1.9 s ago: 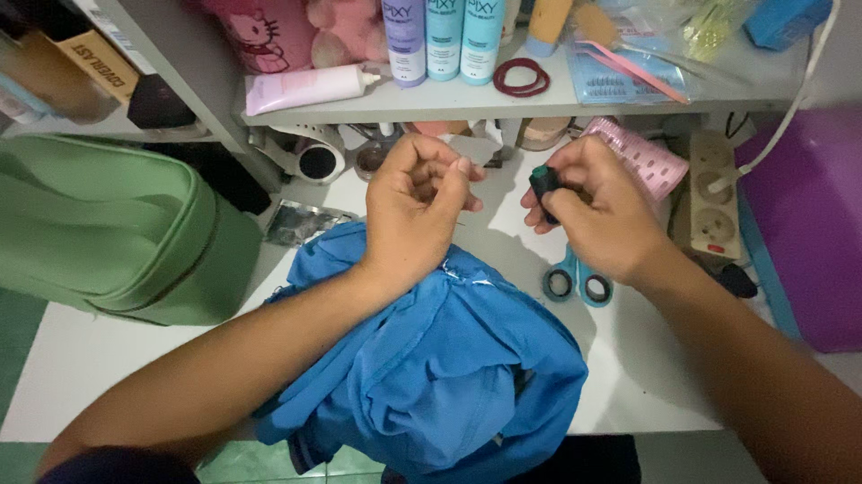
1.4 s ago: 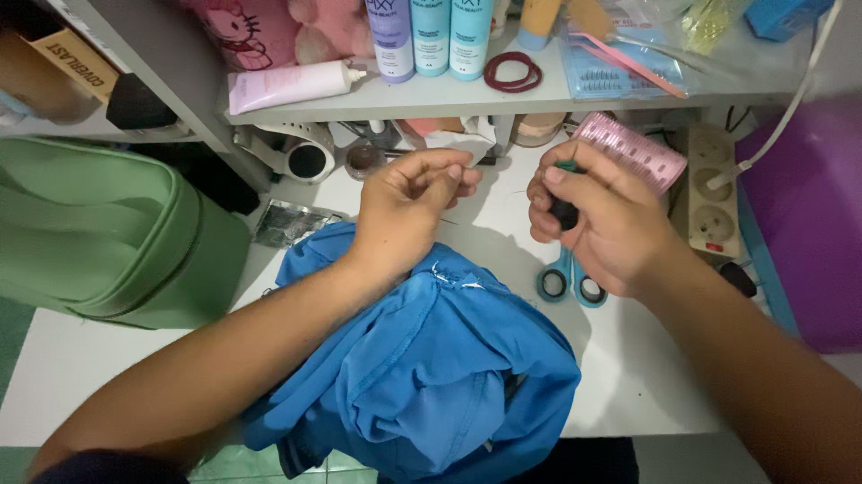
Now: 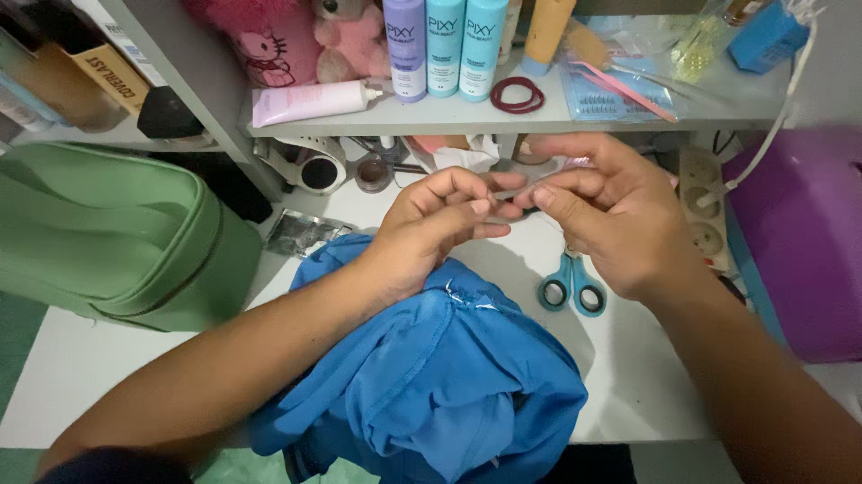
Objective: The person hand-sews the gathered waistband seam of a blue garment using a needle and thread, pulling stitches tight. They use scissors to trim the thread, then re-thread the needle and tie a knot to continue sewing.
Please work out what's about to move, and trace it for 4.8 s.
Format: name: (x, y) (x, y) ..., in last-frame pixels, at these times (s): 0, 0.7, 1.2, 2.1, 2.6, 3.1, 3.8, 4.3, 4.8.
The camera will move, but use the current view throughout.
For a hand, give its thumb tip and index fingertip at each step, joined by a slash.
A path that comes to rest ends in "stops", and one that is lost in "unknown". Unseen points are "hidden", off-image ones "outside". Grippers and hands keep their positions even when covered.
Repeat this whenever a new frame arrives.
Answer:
left hand: (480, 200)/(486, 204) (490, 207)/(494, 204) (487, 212)/(497, 202) (498, 225)/(500, 217) (498, 230)/(502, 221) (497, 225)/(502, 216) (499, 222)/(504, 214) (496, 218)/(501, 212) (497, 227)/(502, 213)
right hand: (547, 197)/(539, 156) (521, 231)/(517, 172) (514, 238)/(519, 170) (536, 212)/(515, 209) (537, 211)/(522, 205) (544, 206)/(526, 203) (546, 199)/(530, 197) (553, 191)/(538, 191) (519, 223)/(514, 209)

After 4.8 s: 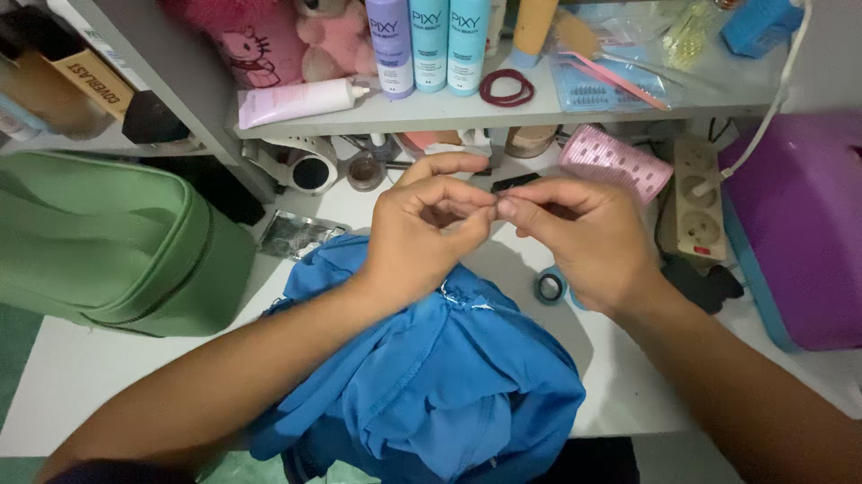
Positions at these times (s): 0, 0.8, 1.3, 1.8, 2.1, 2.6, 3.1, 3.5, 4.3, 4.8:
left hand: (487, 218)/(491, 204) (470, 198)/(472, 187) (466, 194)/(470, 189) (468, 196)/(472, 189) (464, 197)/(468, 187) (480, 204)/(478, 194) (483, 209)/(480, 198) stops
right hand: (510, 213)/(504, 200) (537, 208)/(530, 210) unknown

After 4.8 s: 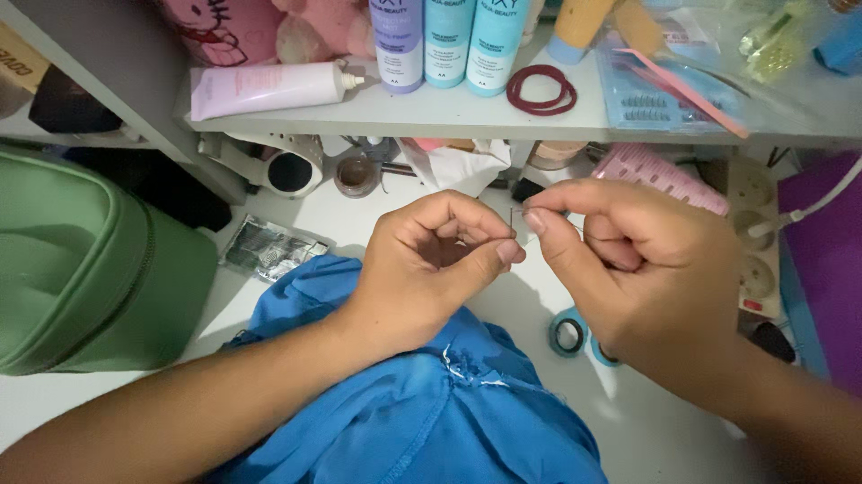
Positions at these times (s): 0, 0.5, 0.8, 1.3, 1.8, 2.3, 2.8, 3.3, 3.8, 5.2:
sewing needle with thread: (512, 222) (511, 223) (513, 223) (511, 224) (512, 226) (517, 227) (515, 228) (515, 232) (515, 251) (678, 351)
left hand: (507, 254)/(503, 240) (508, 254)/(502, 240) (507, 256)/(504, 242) (506, 255)/(502, 242) (505, 256)/(502, 243) (509, 258)/(506, 244) (507, 257)/(504, 246) (508, 257)/(504, 243) (503, 245)/(500, 219) (454, 183)/(458, 184)
right hand: (539, 224)/(544, 205) (537, 223)/(541, 205) (537, 228)/(542, 206) (537, 225)/(542, 207) (536, 224)/(545, 206) (539, 222)/(543, 210) (533, 225)/(537, 213) (531, 228)/(533, 217) (535, 228)/(521, 222) (662, 313)/(629, 300)

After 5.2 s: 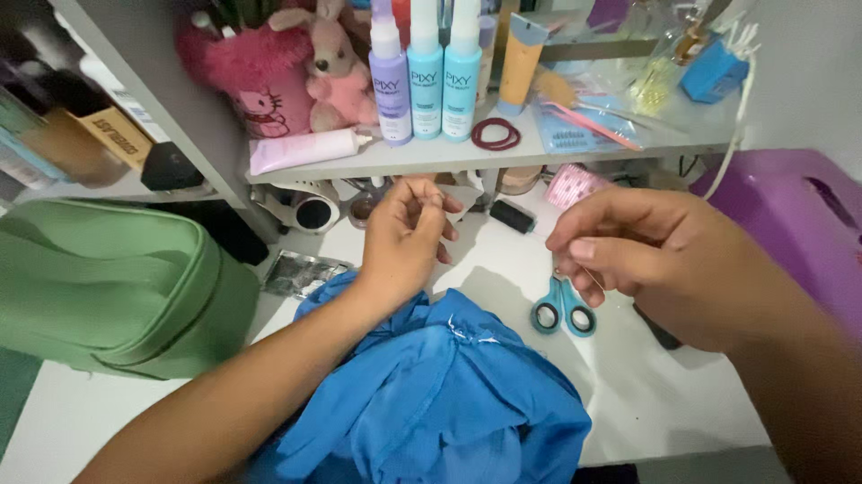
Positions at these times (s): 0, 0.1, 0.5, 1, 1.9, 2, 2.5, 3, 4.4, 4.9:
sewing needle with thread: (593, 280) (602, 286) (631, 191) outside outside outside outside hidden hidden hidden
left hand: (439, 201)/(443, 202) (445, 200)/(451, 201) (489, 227)/(488, 228) (528, 205)/(530, 199) (546, 193)/(550, 191) (543, 195)/(547, 192) (538, 212)/(543, 210) (522, 220)/(542, 213) (564, 267)/(571, 269) (563, 284)/(571, 285)
right hand: (578, 255)/(559, 253) (596, 262)/(568, 261) (611, 229)/(592, 210) (683, 24)/(665, 17) outside outside outside outside (611, 0)/(605, 16) (610, 91)/(621, 90)

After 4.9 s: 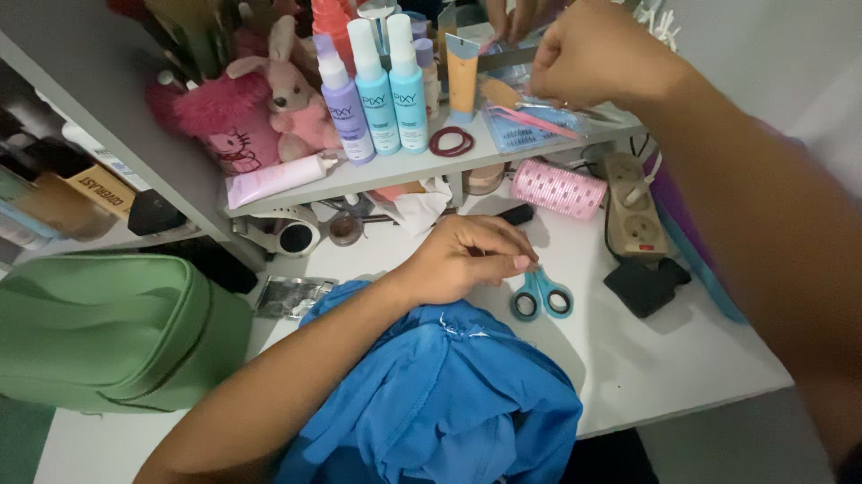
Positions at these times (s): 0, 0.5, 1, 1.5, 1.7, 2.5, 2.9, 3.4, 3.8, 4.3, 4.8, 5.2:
blue-handled scissors: (537, 286) (533, 277) (558, 300) (536, 306) (530, 291) (525, 278) (526, 277) (535, 289) (575, 313) hidden hidden hidden
left hand: (520, 266)/(528, 266) (482, 204)/(498, 215) (471, 199)/(496, 213) (470, 205)/(498, 216) (472, 208)/(498, 222) (478, 211)/(498, 232) (479, 212)/(498, 232) (478, 209)/(503, 223) (494, 223)/(505, 232) (482, 201)/(505, 205) (482, 200)/(497, 202) (485, 201)/(499, 210)
right hand: (540, 87)/(550, 85) (534, 315)/(553, 300) (584, 335)/(579, 297) (549, 326)/(535, 309) (544, 310)/(528, 290) (540, 307)/(530, 282) (539, 305)/(530, 283) (549, 319)/(539, 288) (601, 345)/(603, 315) (493, 259)/(508, 224) (485, 226)/(498, 218) (492, 222)/(499, 215)

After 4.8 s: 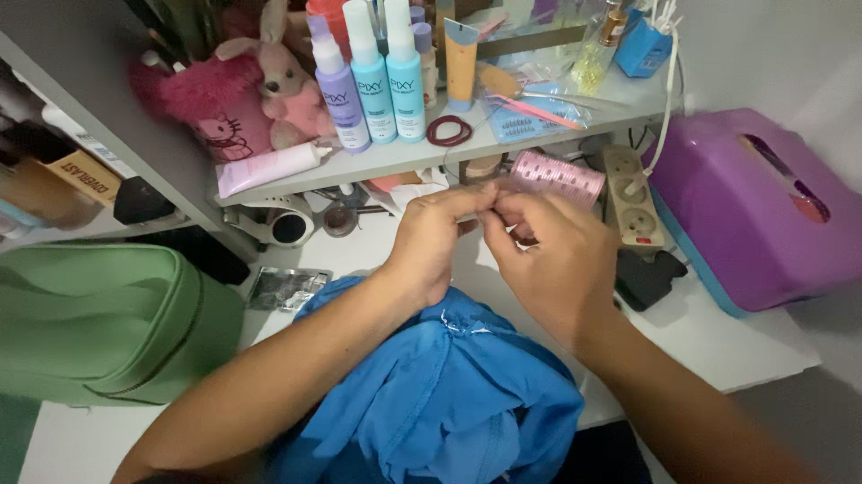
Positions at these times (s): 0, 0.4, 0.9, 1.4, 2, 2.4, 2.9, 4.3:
sewing needle with thread: hidden hidden hidden hidden (444, 256) (458, 249) (445, 246) (439, 229)
left hand: (483, 189)/(498, 192) (486, 191)/(500, 201) (495, 184)/(524, 206) (473, 165)/(478, 193) (465, 156)/(485, 116) (470, 164)/(482, 156) (466, 161)/(473, 161) (418, 105)/(428, 100)
right hand: (487, 216)/(500, 208) (493, 212)/(501, 205) (621, 10)/(616, 26) outside (523, 125)/(505, 105) (518, 156)/(503, 137) (520, 158)/(486, 123) (458, 112)/(439, 110)

